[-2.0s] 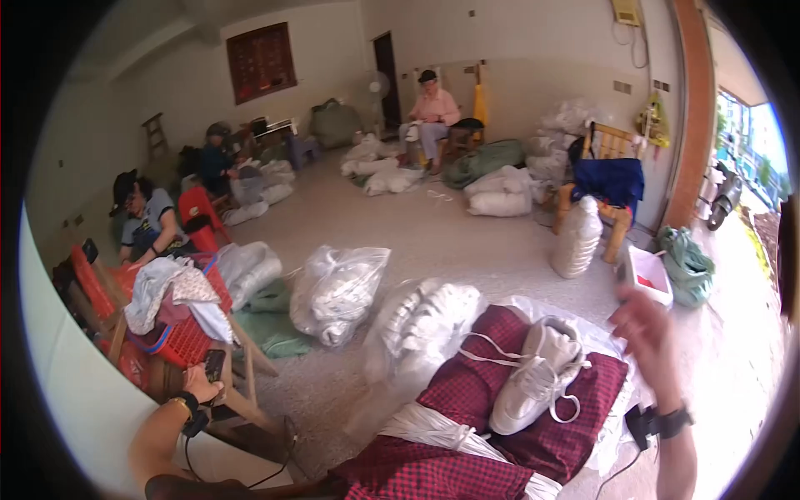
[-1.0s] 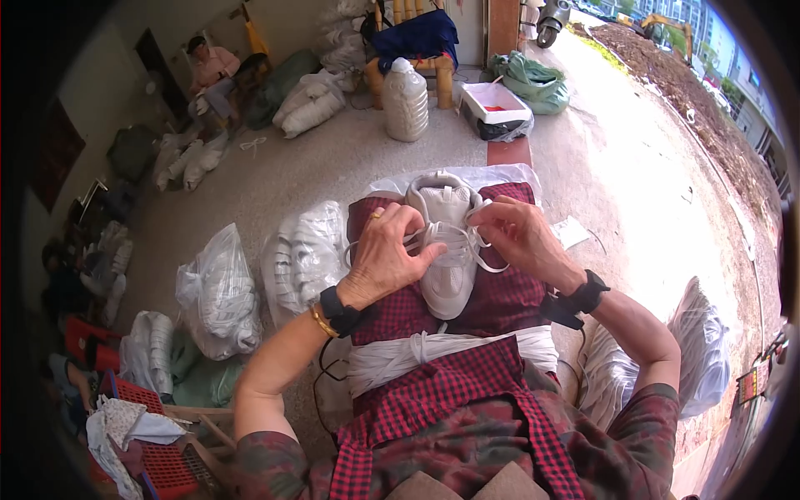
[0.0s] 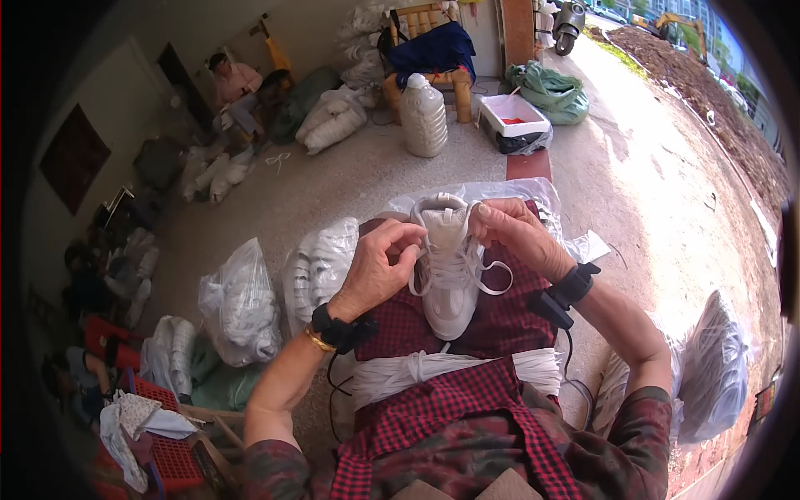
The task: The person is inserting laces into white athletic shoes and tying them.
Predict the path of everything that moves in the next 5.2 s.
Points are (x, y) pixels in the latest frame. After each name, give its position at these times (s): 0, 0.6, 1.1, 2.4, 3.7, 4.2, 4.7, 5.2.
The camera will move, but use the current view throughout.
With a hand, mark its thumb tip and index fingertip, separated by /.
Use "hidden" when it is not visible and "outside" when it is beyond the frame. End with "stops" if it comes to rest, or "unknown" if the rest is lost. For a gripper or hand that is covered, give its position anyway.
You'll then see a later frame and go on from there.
white shoelace: (450, 260) (445, 269) (439, 273) (452, 266) (450, 259) (460, 253) (463, 251) (457, 242)
left hand: (415, 246)/(424, 233) (429, 248)/(427, 243) (416, 234)/(419, 233) (422, 224)/(427, 224) (393, 242)/(391, 264) (435, 268)/(422, 249) (434, 253)/(431, 247) (416, 170)/(426, 165)
right hand: (481, 213)/(473, 242) (477, 271)/(454, 247) (444, 242)/(448, 241) (480, 220)/(479, 220) (457, 225)/(456, 220) (511, 147)/(511, 164) (495, 220)/(502, 220) (499, 159)/(480, 172)

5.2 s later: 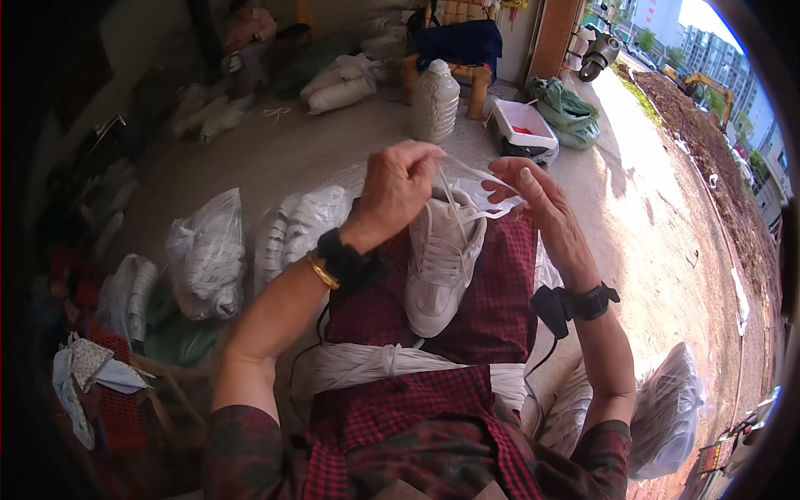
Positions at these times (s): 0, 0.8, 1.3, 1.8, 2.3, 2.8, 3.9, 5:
white shoelace: (451, 237) (438, 250) (447, 251) (443, 252) (445, 242) stops
left hand: (430, 155)/(441, 152) (395, 138)/(392, 112) (427, 200)/(430, 198) (430, 197)/(421, 191) (348, 219)/(331, 203) (334, 194)/(326, 193) (421, 140)/(418, 129) (317, 217)/(320, 207)
right hand: (523, 166)/(496, 173) (472, 257)/(472, 223) (475, 245)/(478, 220) (469, 212)/(472, 204) (540, 227)/(539, 222) (569, 232)/(555, 213) (465, 237)/(459, 227) (655, 181)/(650, 185)

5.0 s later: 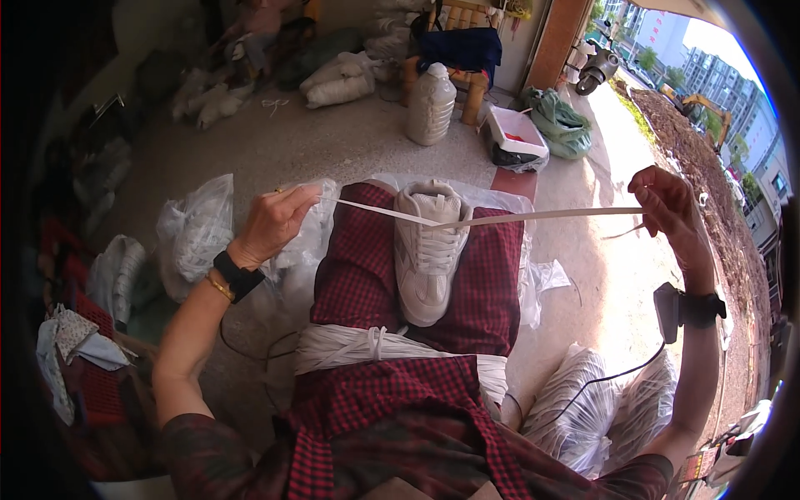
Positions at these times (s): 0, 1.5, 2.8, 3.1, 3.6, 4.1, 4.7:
white shoelace: (436, 232) (437, 232) (432, 241) (433, 241) (431, 241) (433, 243) (431, 250)
left hand: (313, 200)/(317, 191) (197, 221)/(201, 207) (396, 232)/(399, 224) (399, 230)/(401, 222) (405, 224)/(405, 219) (406, 225)/(415, 212) (394, 223)/(403, 225)
right hand: (640, 185)/(635, 189) (666, 241)/(664, 239) (468, 242)/(468, 238) (469, 238)/(469, 230) (467, 238)/(469, 228) (469, 241)/(465, 221) (475, 230)/(453, 233)

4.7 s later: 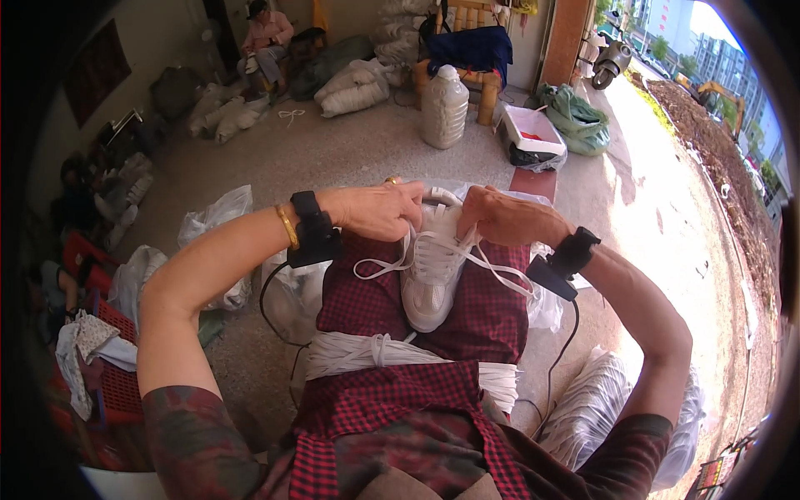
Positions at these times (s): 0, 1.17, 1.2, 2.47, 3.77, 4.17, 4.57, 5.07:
white shoelace: (438, 255) (432, 242) (432, 242) (436, 242) (432, 239) (436, 245) stops
left hand: (399, 229)/(409, 231) outside/(472, 0) outside/(472, 7) (388, 215)/(397, 203) (392, 199)/(400, 194) (385, 225)/(393, 213) (335, 194)/(336, 179) (399, 222)/(404, 213)
right hand: (481, 233)/(460, 237) outside outside (556, 239)/(557, 235) (490, 234)/(485, 227) (480, 244)/(476, 237) (479, 246)/(476, 238) (478, 243)/(471, 227)

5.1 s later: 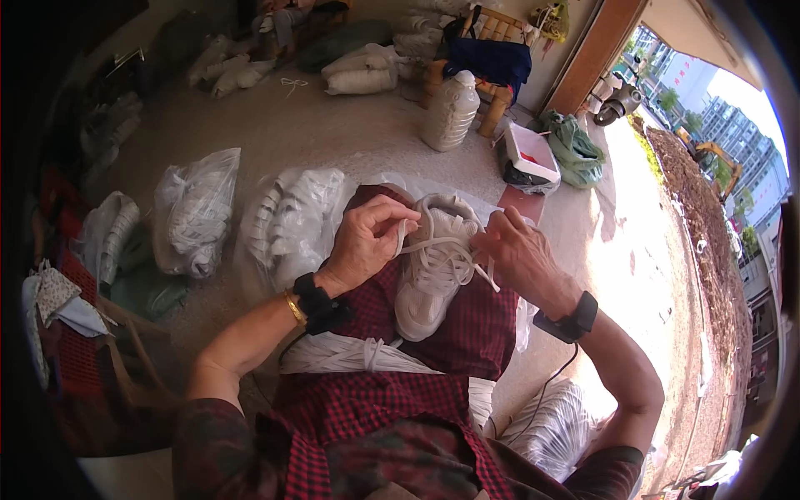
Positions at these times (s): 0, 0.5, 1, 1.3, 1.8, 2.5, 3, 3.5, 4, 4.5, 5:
white laced sneaker upper: (432, 267) (436, 266) (439, 265) (431, 269) (431, 268) (456, 266) (456, 266) (456, 266) (456, 266) (430, 271) (462, 238)
white shoelace: (440, 256) (450, 257) (449, 257) (440, 258) (437, 255) (459, 252) (459, 252) (459, 252) (459, 252) (437, 261) (484, 219)
left hand: (409, 224)/(416, 216) (418, 233)/(416, 227) (428, 231)/(428, 225) (417, 231)/(422, 225) (403, 215)/(406, 208) outside/(253, 482) (145, 463)/(181, 424) (135, 457)/(163, 427) outside (404, 252)/(404, 241) (381, 268)/(394, 248)
right hand: (480, 260)/(478, 243) (488, 252)/(485, 248) (533, 161)/(528, 156) (458, 228)/(453, 211) (471, 218)/(467, 206) unknown

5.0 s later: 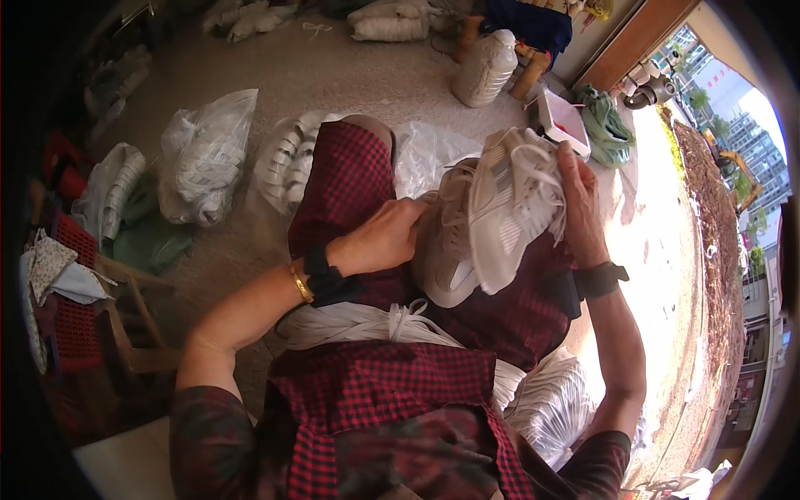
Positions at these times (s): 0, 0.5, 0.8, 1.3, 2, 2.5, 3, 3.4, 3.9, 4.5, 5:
white laced sneaker upper: (515, 206) (468, 231) (461, 237) (631, 206) (595, 263) (587, 261) (586, 250) (570, 255) (525, 228) hidden hidden
white shoelace: (541, 190) (462, 226) (468, 228) (554, 240) (623, 252) (621, 258) (600, 248) (579, 239) (547, 226) hidden hidden
stack of white sneaker uppers: (444, 244) (426, 244) (425, 249) (463, 235) (454, 232) (417, 195) (464, 225) (460, 232) (389, 177) (446, 218) (486, 205)
left hand: (414, 225)/(431, 205) (406, 231)/(418, 223) (408, 228)/(415, 223) (436, 197)/(438, 192) (455, 188)/(458, 183) (426, 140)/(438, 145) (474, 173)/(467, 172) (477, 198)/(464, 191) (350, 124)/(370, 110) (427, 162)/(448, 148) (523, 142)/(503, 138)
right hand: (553, 153)/(537, 155) (474, 197)/(492, 163) (478, 205)/(496, 173) (658, 205)/(649, 184) (600, 271)/(626, 244) (632, 257)/(615, 237) (624, 254)/(615, 236) (608, 241)/(595, 236) (554, 199)/(559, 185) (487, 200)/(482, 178) (558, 176)/(540, 178)

